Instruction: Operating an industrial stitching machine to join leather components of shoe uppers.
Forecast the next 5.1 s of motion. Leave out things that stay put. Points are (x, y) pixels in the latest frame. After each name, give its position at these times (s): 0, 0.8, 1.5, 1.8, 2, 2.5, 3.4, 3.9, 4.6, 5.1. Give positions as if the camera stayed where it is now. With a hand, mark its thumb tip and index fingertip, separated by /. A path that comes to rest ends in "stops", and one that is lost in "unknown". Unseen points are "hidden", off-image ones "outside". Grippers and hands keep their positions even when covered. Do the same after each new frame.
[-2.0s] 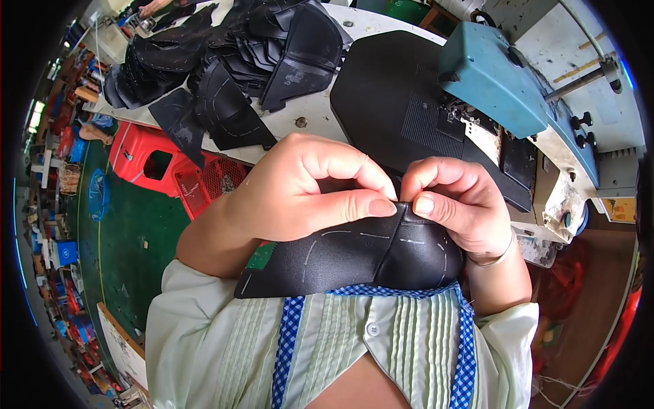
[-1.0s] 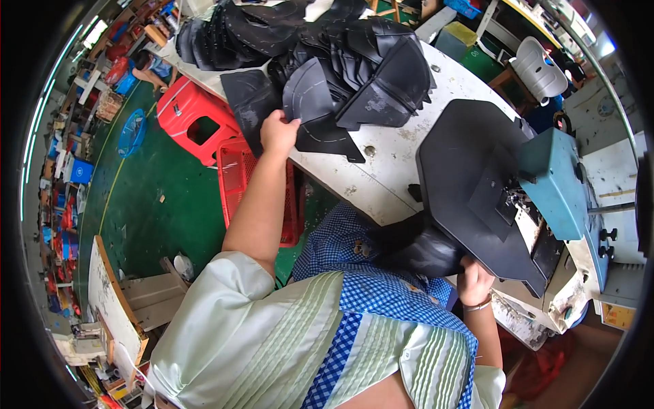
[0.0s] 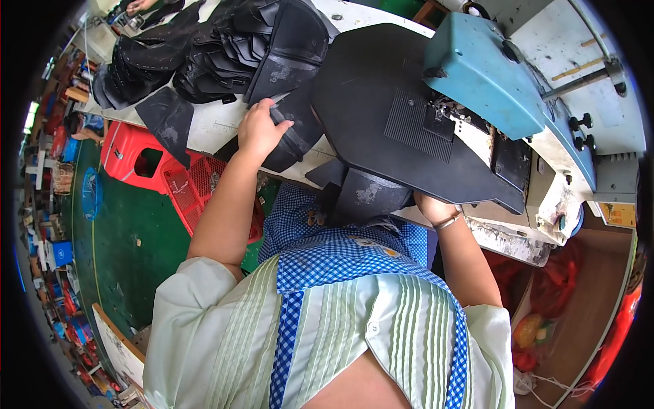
black leather shoe upper: (286, 128) (391, 172) (390, 169) (390, 167) (389, 161) (386, 153) (382, 144) (380, 138) (381, 136) (372, 122)
left hand: (287, 123)/(270, 103) (390, 151)/(408, 118) (401, 149)/(421, 118) (400, 145)/(422, 116) (397, 138)/(419, 110) (398, 121)/(411, 102) (396, 127)/(412, 118) (395, 140)/(413, 126) (406, 144)/(418, 124) (412, 156)/(421, 111)
right hand: (420, 187)/(411, 175) (425, 186)/(429, 147) (430, 177)/(438, 142) (434, 176)/(440, 140) (435, 175)/(439, 140) (435, 174)/(439, 138) (436, 173)/(438, 138) (437, 172)/(437, 138) (440, 172)/(443, 132) (445, 167)/(441, 124)

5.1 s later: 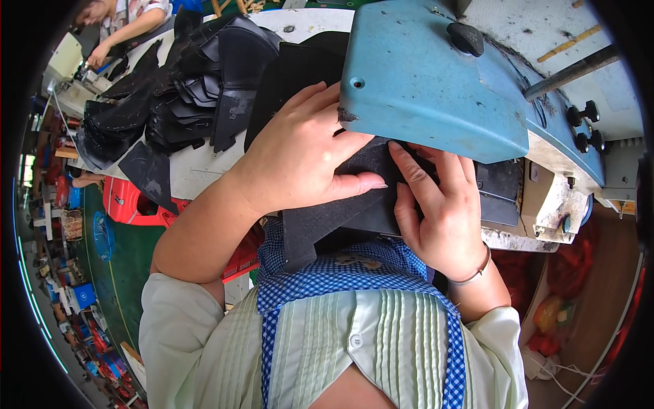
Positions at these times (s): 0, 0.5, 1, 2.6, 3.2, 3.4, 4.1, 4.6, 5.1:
black leather shoe upper: (317, 158) (315, 144) (303, 121) (295, 311) (288, 281) (270, 275) hidden hidden hidden
stack of black leather uppers: hidden hidden hidden hidden hidden hidden (386, 178) (377, 178) (211, 261)
left hand: (371, 184)/(373, 130) (375, 168)/(377, 119) (362, 135)/(362, 82) (253, 267)/(280, 266) (254, 202)/(282, 210) (221, 243)/(260, 236) (337, 173)/(329, 147) (333, 171)/(334, 153) (218, 276)/(223, 253)
right hand: (412, 189)/(397, 143) (413, 187)/(398, 140) (414, 189)/(402, 148) (355, 270)/(346, 253) (304, 350)/(288, 362) (312, 316)/(302, 314) (448, 170)/(434, 159) (424, 161)/(399, 157) (257, 290)/(242, 242)

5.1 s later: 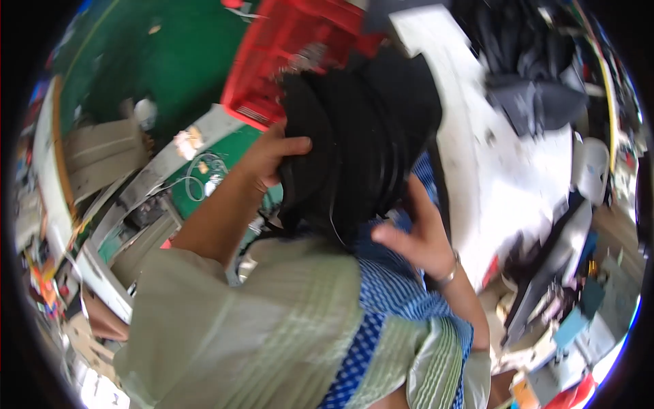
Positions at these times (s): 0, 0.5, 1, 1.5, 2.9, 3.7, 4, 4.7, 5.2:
black leather shoe upper: outside outside outside outside (497, 267) (507, 262) (516, 261) (522, 258) (521, 251)
stack of black leather uppers: (353, 143) (288, 36) (427, 93) stops
red plastic basket: (291, 56) (291, 56) (309, 66) (574, 235) stops
left hand: (307, 149)/(325, 124) (291, 69)/(268, 56) (279, 28)/(257, 27) outside (531, 281)/(544, 276) (538, 273)/(550, 273) (543, 270)/(551, 270) (532, 277)/(551, 268) (530, 274)/(547, 265)
right hand: (366, 236)/(395, 168) (448, 234)/(466, 207) unknown

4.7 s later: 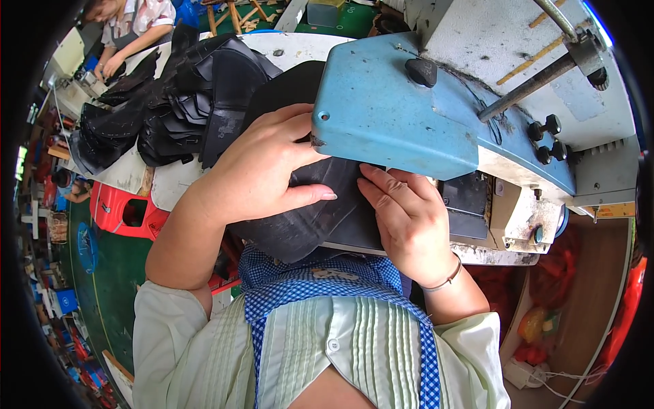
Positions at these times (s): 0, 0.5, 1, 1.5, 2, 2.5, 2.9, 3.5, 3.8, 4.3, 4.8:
black leather shoe upper: (301, 199) (300, 196) (304, 187) (305, 177) (306, 163) (306, 141) (281, 141) (280, 223) (305, 209) hidden hidden
black leather shoe upper: (231, 104) (231, 104) (231, 104) (231, 104) (231, 104) (231, 104) (231, 104) (231, 104) (250, 97) (231, 201) (280, 256)
left hand: (325, 194)/(336, 153) (329, 191)/(337, 156) (335, 197)/(342, 179) (350, 203)/(352, 165) (353, 187)/(354, 143) (350, 163)/(348, 116) (305, 180)/(311, 119) (211, 110)/(209, 113) (244, 107)/(230, 104) (207, 167)/(207, 139) (252, 249)/(279, 172)
right hand: (383, 208)/(366, 181) (383, 204)/(367, 182) (386, 199)/(370, 179) (384, 200)/(372, 171) (387, 198)/(371, 167) (391, 199)/(374, 166) (393, 196)/(389, 183) (319, 254)/(307, 247) (365, 212)/(362, 198) (333, 253)/(294, 271) (368, 248)/(351, 219)

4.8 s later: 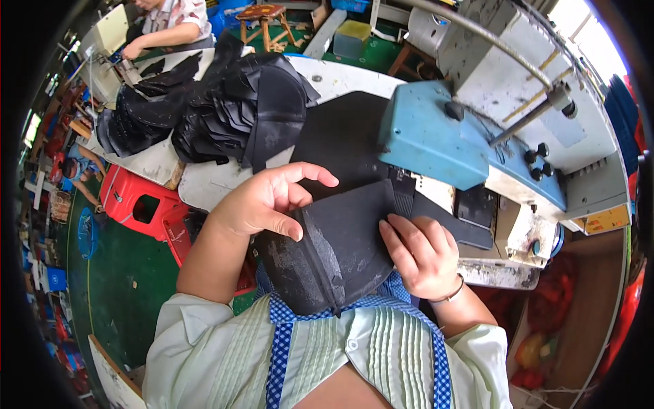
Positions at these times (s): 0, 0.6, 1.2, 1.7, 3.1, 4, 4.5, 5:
black leather shoe upper: (327, 248) (357, 235) (353, 227) (351, 214) (344, 200) (346, 189) (345, 180) (347, 163)
left hand: (305, 239)/(331, 181) (354, 226)/(371, 195) (356, 216)/(377, 189) (358, 196)/(375, 177) (366, 200)/(377, 183) (382, 216)/(385, 183) (379, 206)/(389, 168) (382, 182)/(386, 147)
right hand: (396, 251)/(387, 224) (405, 227)/(394, 198) (406, 226)/(401, 194) (405, 227)/(400, 195) (407, 218)/(398, 197) (411, 216)/(404, 188) stops

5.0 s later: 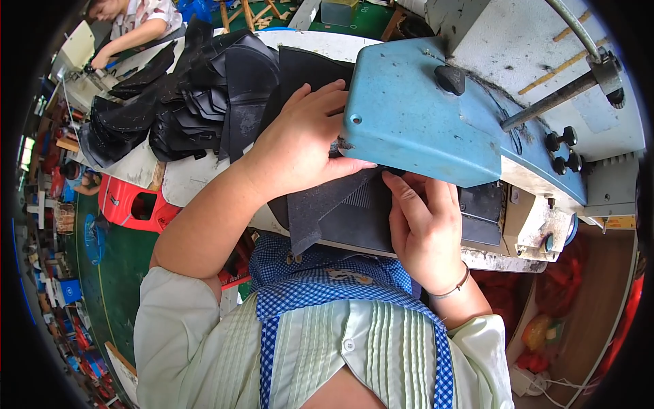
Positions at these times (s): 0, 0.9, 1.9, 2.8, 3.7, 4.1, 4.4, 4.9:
black leather shoe upper: (317, 148) (300, 202) (281, 310) (282, 302) (263, 277) (278, 243) (339, 218) (323, 233)
black leather shoe upper: (250, 94) (250, 94) (250, 94) (250, 94) (250, 94) (250, 94) (250, 94) (248, 107)
left hand: (364, 166)/(367, 122) (274, 231)/(277, 204) (243, 301)/(231, 277) (253, 303)/(265, 280) (198, 251)/(229, 255) (195, 214)/(210, 207) (244, 119)/(235, 117) (228, 113)/(218, 104)
right hand: (402, 205)/(392, 174) (337, 246)/(319, 193) (287, 300)/(289, 282) (304, 284)/(286, 265) (297, 287)/(288, 261) (324, 235)/(316, 230) (393, 211)/(384, 201) (400, 250)/(393, 241)

